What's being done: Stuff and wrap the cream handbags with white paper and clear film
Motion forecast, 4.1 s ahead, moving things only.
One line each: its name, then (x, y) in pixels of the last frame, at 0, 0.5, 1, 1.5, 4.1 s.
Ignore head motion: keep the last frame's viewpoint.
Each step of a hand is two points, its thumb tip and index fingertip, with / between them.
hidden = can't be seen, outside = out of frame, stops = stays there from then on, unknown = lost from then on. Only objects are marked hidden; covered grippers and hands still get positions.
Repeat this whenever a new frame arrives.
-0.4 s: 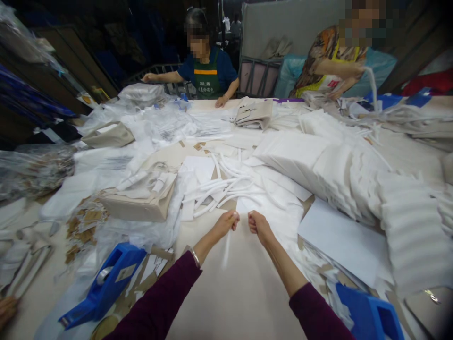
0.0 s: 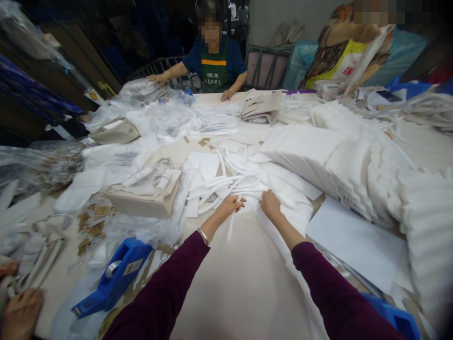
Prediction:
thin white wrapping sheet: (280, 231) (283, 221) (282, 218) (285, 217) (303, 253)
left hand: (243, 203)/(246, 202) (258, 201)/(260, 201) (259, 200)/(261, 201) (257, 198)/(268, 188) (302, 295)/(314, 280)
right hand: (263, 200)/(263, 198) (266, 202)/(263, 203) (263, 202)/(262, 204) (280, 203)/(277, 202) unknown

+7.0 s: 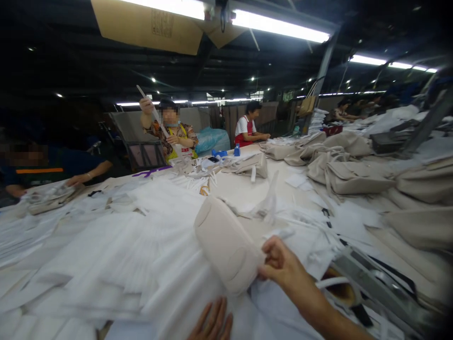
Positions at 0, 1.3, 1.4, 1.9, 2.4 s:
cream handbag with wrapped handles: (232, 241) (238, 257) (234, 256) hidden hidden
left hand: outside/(234, 318) outside/(232, 327) outside/(230, 329) outside unknown
right hand: (262, 258)/(263, 251) (275, 226)/(275, 223) (276, 214)/(274, 211) unknown

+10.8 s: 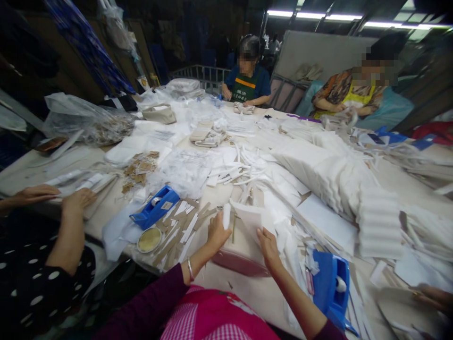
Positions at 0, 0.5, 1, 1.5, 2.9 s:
white foam sheet: hidden (247, 221) (253, 224) (248, 229) (241, 233)
left hand: (227, 230)/(225, 214) (228, 234)/(224, 219) (234, 226)/(231, 211) (261, 235)/(260, 224) (254, 239)/(259, 228)

